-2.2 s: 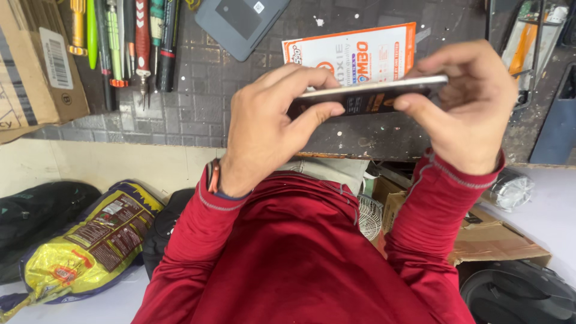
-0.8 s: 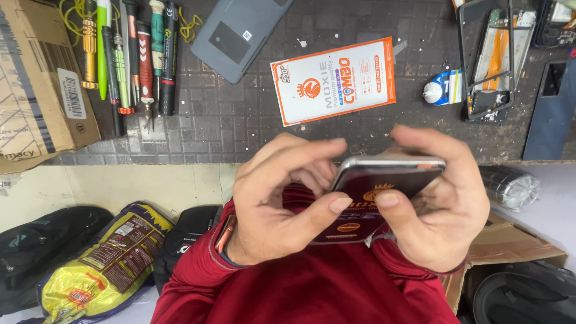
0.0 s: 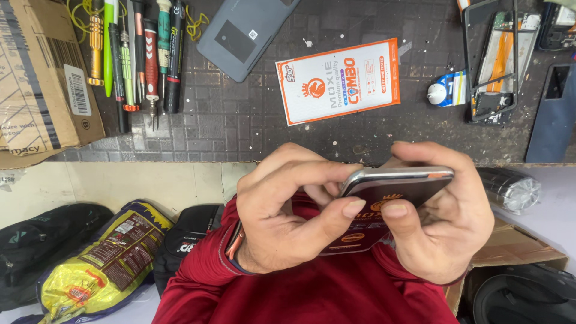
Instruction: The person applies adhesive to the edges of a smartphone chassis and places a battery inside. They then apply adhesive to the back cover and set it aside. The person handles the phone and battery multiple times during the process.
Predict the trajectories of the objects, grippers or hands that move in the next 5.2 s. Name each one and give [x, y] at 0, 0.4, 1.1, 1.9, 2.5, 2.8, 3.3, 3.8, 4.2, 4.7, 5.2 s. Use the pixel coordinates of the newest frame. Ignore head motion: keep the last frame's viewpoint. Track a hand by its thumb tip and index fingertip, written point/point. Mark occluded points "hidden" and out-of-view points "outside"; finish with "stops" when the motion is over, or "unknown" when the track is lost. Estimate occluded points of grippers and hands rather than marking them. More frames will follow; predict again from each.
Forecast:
smartphone with open back and exposed battery: [378, 205] [376, 203] [370, 198] [375, 197] [363, 192] [318, 172] [337, 194] [354, 184] [363, 189] [337, 104] [331, 89]
left hand: [357, 199]/[346, 167] [353, 191]/[344, 162] [343, 190]/[334, 160] [338, 196]/[341, 167] [354, 204]/[348, 173] [277, 177]/[278, 156] [265, 183]/[263, 162] [335, 190]/[327, 160] [340, 196]/[331, 171] [326, 129]/[333, 116] [329, 119]/[334, 104]
right hand: [390, 197]/[412, 153] [388, 191]/[408, 146] [374, 193]/[397, 153] [372, 200]/[413, 151] [352, 201]/[408, 143] [366, 192]/[399, 164] [387, 208]/[413, 196] [355, 196]/[380, 180] [362, 207]/[392, 184] [362, 115]/[367, 123] [362, 108]/[364, 102]

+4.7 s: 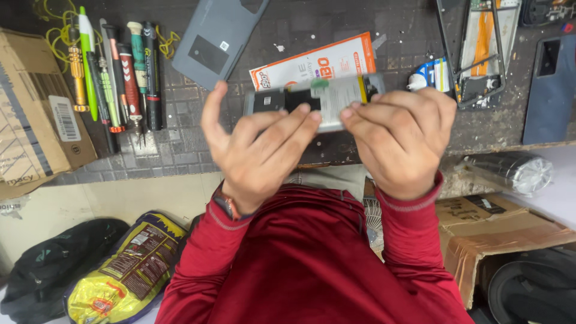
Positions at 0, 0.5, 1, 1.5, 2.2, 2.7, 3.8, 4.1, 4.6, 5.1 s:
smartphone with open back and exposed battery: [315, 105] [313, 88] [311, 82] stops
blue and white adhesive tube: [429, 76] [429, 76] [432, 72] [429, 93] [387, 95] [393, 78] [318, 71] [299, 81] [291, 89] [305, 77]
left hand: [310, 129]/[315, 117] [318, 118]/[320, 103] [316, 118]/[317, 100] [296, 109]/[287, 82] [312, 80]/[304, 73] [323, 80]/[302, 64] [281, 89]/[267, 69] [272, 90]/[254, 58] [269, 84]/[245, 50] [268, 84]/[244, 53]
right hand: [346, 112]/[349, 120] [350, 103]/[350, 98] [408, 104]/[398, 76] [424, 102]/[447, 93] [394, 86]/[400, 80] [397, 72]/[407, 68] [330, 65]/[335, 61] [314, 72]/[322, 70] [312, 83]/[317, 82] [321, 71]/[326, 70]

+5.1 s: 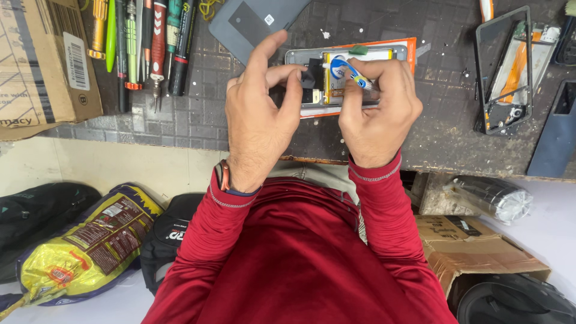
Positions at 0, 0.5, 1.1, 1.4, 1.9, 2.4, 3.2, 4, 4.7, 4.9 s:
blue and white adhesive tube: [348, 71] [348, 85] [332, 91] [328, 88] [460, 87] [467, 98] [460, 97] [389, 60] [376, 55] [370, 56]
left hand: [296, 72]/[280, 34] [296, 73]/[279, 33] [296, 73]/[277, 33] [294, 72]/[274, 35] [305, 78]/[302, 43] [327, 103]/[330, 75] [330, 87]/[331, 46] [348, 30]/[347, 30] stops
right hand: [350, 70]/[357, 69] [352, 84]/[357, 83] [336, 91]/[342, 88] [332, 87]/[339, 87] [451, 85]/[462, 89] [465, 96]/[471, 101] [458, 94]/[465, 99] [387, 64]/[397, 62] [372, 58]/[383, 64] [372, 62]/[382, 63]

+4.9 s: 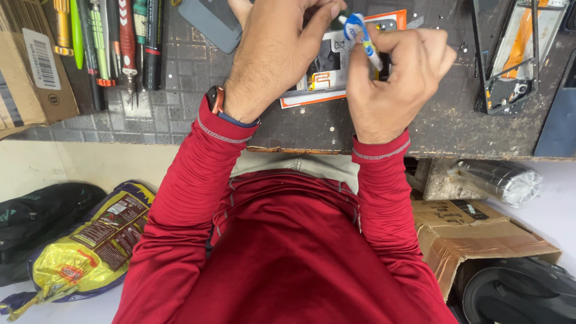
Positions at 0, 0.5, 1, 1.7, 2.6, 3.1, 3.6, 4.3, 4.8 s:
blue and white adhesive tube: [362, 36] [373, 39] [362, 41] [398, 49] [463, 64] [467, 68] [495, 76] [490, 70] [420, 104]
left hand: [336, 8]/[336, 4] [335, 6]/[336, 2] [338, 5]/[337, 2] [338, 8]/[339, 6] [322, 72]/[329, 47] [325, 63]/[335, 44] [313, 46]/[326, 20] [312, 57]/[326, 28] [263, 40]/[278, 23]
right hand: [364, 42]/[374, 42] [370, 41]/[380, 40] [360, 43]/[369, 41] [396, 46]/[407, 50] [460, 64]/[465, 74] [468, 68]/[474, 75] [489, 82]/[500, 78] [486, 76]/[513, 66] [424, 105]/[438, 77]

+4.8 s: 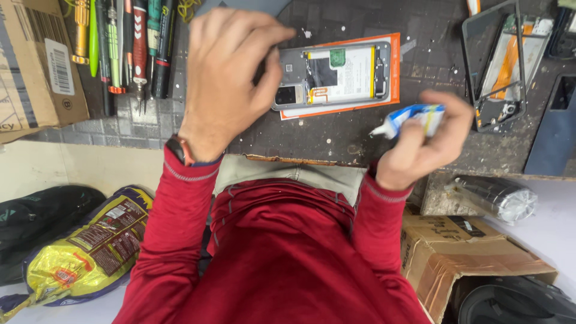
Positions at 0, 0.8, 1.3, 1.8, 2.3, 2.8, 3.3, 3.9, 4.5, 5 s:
blue and white adhesive tube: [414, 121] [394, 128] [394, 128] [394, 128] [397, 125] [420, 120] stops
blue utility knife: hidden outside outside outside [470, 106] [424, 130] [368, 111] [370, 93] [364, 92] [352, 89]
left hand: [266, 56]/[280, 40] [224, 76]/[226, 65] [224, 75]/[227, 65] [226, 76]/[227, 67] [377, 154]/[391, 130] [378, 140]/[390, 113] [348, 59]/[350, 34] [354, 43]/[350, 40] [352, 45]/[352, 40] [351, 39]/[352, 38]
right hand: [418, 122]/[432, 96] [416, 134]/[442, 123] outside outside [460, 130]/[450, 133] [419, 150]/[398, 167] [367, 126]/[368, 127] [366, 102]/[376, 68] [360, 100]/[368, 69] [353, 103]/[355, 76]

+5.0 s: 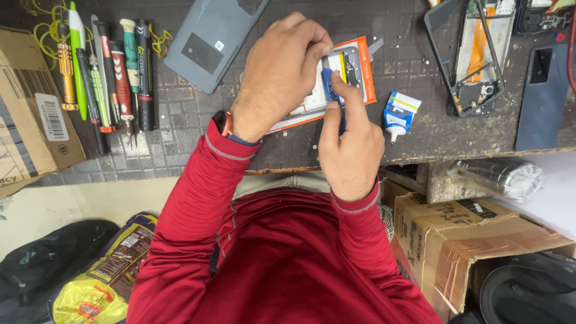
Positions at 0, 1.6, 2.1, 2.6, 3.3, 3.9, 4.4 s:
blue utility knife: [331, 93] [309, 93] [305, 95] [302, 93] [301, 90] [297, 95] [288, 92]
left hand: [325, 44]/[326, 42] outside/[314, 9] outside/[319, 4] unknown
right hand: [336, 104]/[335, 79] [315, 107]/[312, 80] [312, 109]/[307, 81] [310, 111]/[305, 84] [309, 108]/[305, 80] [303, 107]/[297, 81] [303, 112]/[297, 86]

